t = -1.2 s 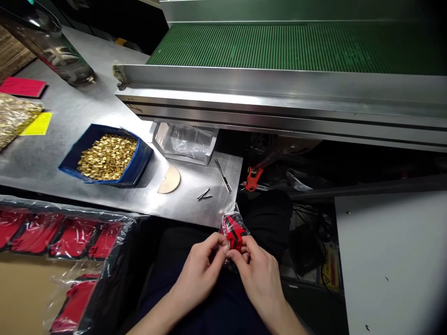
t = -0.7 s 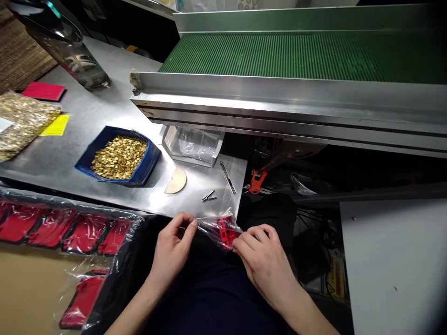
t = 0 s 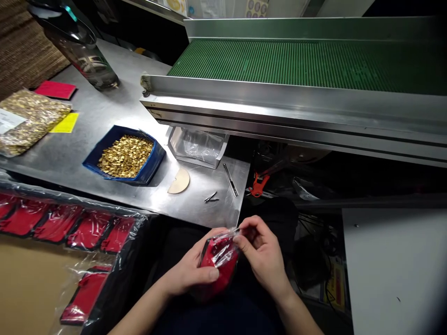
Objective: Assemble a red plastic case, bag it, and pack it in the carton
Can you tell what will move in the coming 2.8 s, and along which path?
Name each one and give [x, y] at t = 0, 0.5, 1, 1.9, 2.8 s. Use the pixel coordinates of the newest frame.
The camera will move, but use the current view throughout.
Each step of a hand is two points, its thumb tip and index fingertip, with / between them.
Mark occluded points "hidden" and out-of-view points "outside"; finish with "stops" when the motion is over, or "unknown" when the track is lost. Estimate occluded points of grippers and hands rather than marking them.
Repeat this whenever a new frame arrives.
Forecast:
red plastic case in clear bag: [218, 262] [218, 258] outside outside outside
left hand: [216, 276]/[228, 234] [220, 271]/[224, 228] outside/[115, 273] outside/[60, 323] [55, 306]/[56, 305]
right hand: [236, 236]/[239, 229] [234, 244]/[226, 246] [212, 292]/[201, 269] [200, 287]/[197, 283] unknown

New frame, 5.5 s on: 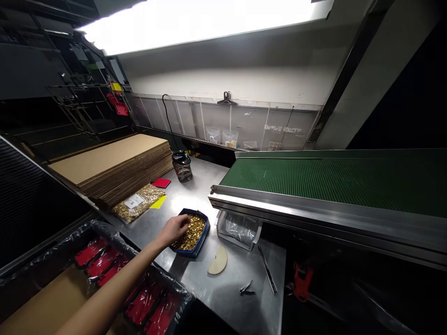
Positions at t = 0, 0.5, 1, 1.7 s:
small brass insert: hidden hidden [227, 246] [300, 293]
left hand: [193, 224]/[190, 224] [190, 220]/[188, 222] [226, 245]/[227, 248] [305, 295]/[302, 298]

